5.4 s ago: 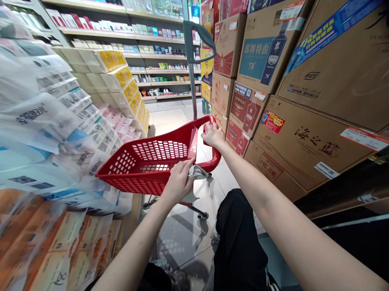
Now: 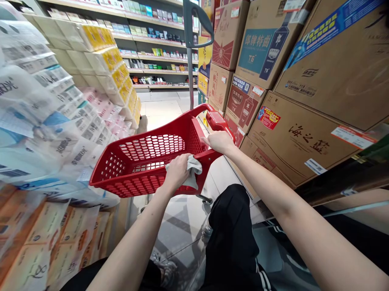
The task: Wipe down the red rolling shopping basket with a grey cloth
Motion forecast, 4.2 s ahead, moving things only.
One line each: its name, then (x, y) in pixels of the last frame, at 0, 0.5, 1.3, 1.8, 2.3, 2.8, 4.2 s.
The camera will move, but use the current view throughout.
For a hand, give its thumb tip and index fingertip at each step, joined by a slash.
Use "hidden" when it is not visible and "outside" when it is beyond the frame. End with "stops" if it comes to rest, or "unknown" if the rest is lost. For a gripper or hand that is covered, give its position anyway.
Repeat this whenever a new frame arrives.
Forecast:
grey cloth: (192, 170) (158, 178) (149, 180) (153, 181) (129, 189) (171, 172) (182, 168)
left hand: (189, 165)/(192, 158) (154, 173)/(156, 168) (144, 176)/(146, 170) (147, 177)/(149, 173) (121, 187)/(124, 181) (170, 169)/(172, 161) (188, 166)/(182, 164)
right hand: (200, 138)/(211, 141) (201, 137)/(211, 139) (209, 130)/(216, 136) (192, 148)/(202, 150) (195, 147)/(203, 149) (188, 149)/(199, 151) (178, 149)/(192, 155)

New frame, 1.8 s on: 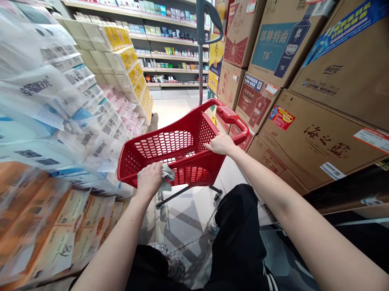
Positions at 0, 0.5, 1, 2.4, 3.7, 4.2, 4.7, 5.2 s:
red rolling shopping basket: (179, 150) (179, 150) (177, 150) (168, 150) (174, 153) (175, 152) (175, 151) (179, 152)
grey cloth: (166, 175) (143, 181) (183, 167) (193, 164) (145, 173) (178, 161) (150, 172) (153, 174)
left hand: (160, 171)/(162, 168) (137, 179)/(139, 174) (182, 164)/(183, 156) (199, 163)/(194, 161) (146, 176)/(144, 173) (174, 165)/(176, 164) (152, 177)/(148, 173) (150, 178)/(150, 173)
right hand: (204, 145)/(213, 147) (207, 144)/(214, 146) (200, 145)/(210, 148) (191, 145)/(204, 152) (197, 144)/(209, 149) (198, 153)/(211, 151) (198, 150)/(210, 151) (192, 152)/(203, 154)

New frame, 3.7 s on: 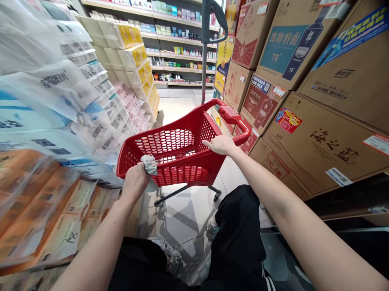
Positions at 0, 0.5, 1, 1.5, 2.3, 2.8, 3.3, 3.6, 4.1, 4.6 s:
grey cloth: (150, 167) (182, 158) (155, 166) (157, 169) (174, 160) (176, 162) (169, 169) (167, 167) (174, 165) (164, 166)
left hand: (150, 170)/(149, 167) (179, 161)/(180, 160) (157, 171)/(153, 167) (155, 173)/(154, 168) (176, 166)/(173, 160) (179, 164)/(175, 161) (169, 168)/(171, 163) (169, 171)/(168, 165) (178, 166)/(174, 165) (165, 173)/(164, 169)
right hand: (202, 142)/(214, 148) (203, 150)/(215, 149) (203, 147)/(214, 149) (197, 150)/(207, 152) stops

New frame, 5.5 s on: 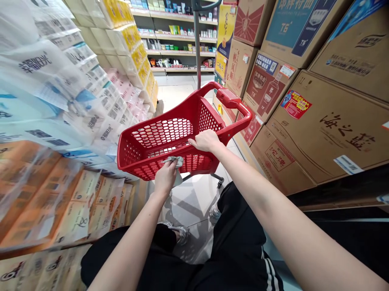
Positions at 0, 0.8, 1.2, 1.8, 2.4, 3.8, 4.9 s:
grey cloth: (176, 165) (186, 164) (188, 163) (193, 162) (198, 164) (159, 170) (139, 169)
left hand: (176, 168)/(178, 160) (187, 170)/(188, 159) (187, 166)/(189, 156) (193, 166)/(194, 158) (197, 169)/(200, 160) (151, 171)/(150, 170) (140, 168)/(141, 169)
right hand: (188, 140)/(199, 142) (183, 143)/(196, 143) (183, 143)/(195, 143) (182, 143)/(193, 143) (181, 143)/(192, 144) (181, 146)/(194, 145) (172, 153)/(177, 151)

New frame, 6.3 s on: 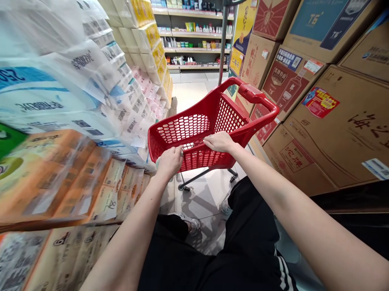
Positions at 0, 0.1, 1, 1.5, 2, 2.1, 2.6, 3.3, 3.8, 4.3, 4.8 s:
grey cloth: (161, 162) (179, 159) (187, 161) (170, 162) (180, 166) (176, 171) (170, 171) (172, 169) (189, 154) (169, 166) (174, 163)
left hand: (179, 157)/(182, 146) (181, 158)/(185, 148) (191, 161)/(189, 148) (170, 165)/(173, 161) (177, 167)/(179, 164) (175, 170)/(179, 163) (170, 169)/(172, 166) (170, 168)/(174, 161) (188, 154)/(187, 148) (166, 169)/(171, 162) (175, 160)/(175, 164)
right hand: (204, 141)/(209, 144) (207, 141)/(212, 144) (212, 139)/(217, 144) (211, 138)/(215, 143) (202, 143)/(208, 147) (201, 143)/(208, 148) (198, 143)/(203, 147) (197, 141)/(202, 146) (197, 141)/(202, 145) (196, 142)/(202, 147) (200, 143)/(205, 147)

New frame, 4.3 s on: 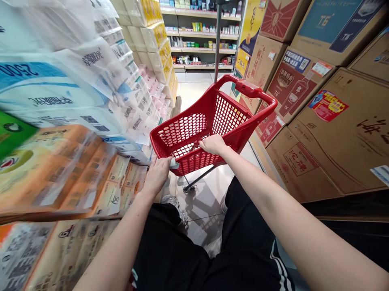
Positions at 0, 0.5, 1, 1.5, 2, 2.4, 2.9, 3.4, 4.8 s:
grey cloth: (172, 164) (177, 161) (179, 172) (175, 167) (183, 164) (190, 166) (194, 173) (198, 169) (190, 160)
left hand: (169, 167)/(174, 160) (179, 158)/(178, 162) (177, 156)/(171, 150) (166, 161)/(168, 160) (179, 157)/(178, 155) (184, 171)/(186, 165) (195, 167)/(192, 167) (197, 166)/(194, 167) (189, 158)/(192, 156)
right hand: (200, 141)/(206, 146) (204, 142)/(209, 146) (204, 142)/(209, 145) (204, 142)/(209, 146) (204, 141)/(209, 145) (207, 142)/(211, 145) (208, 140)/(213, 143) (211, 137)/(215, 141) (224, 139)/(230, 123)

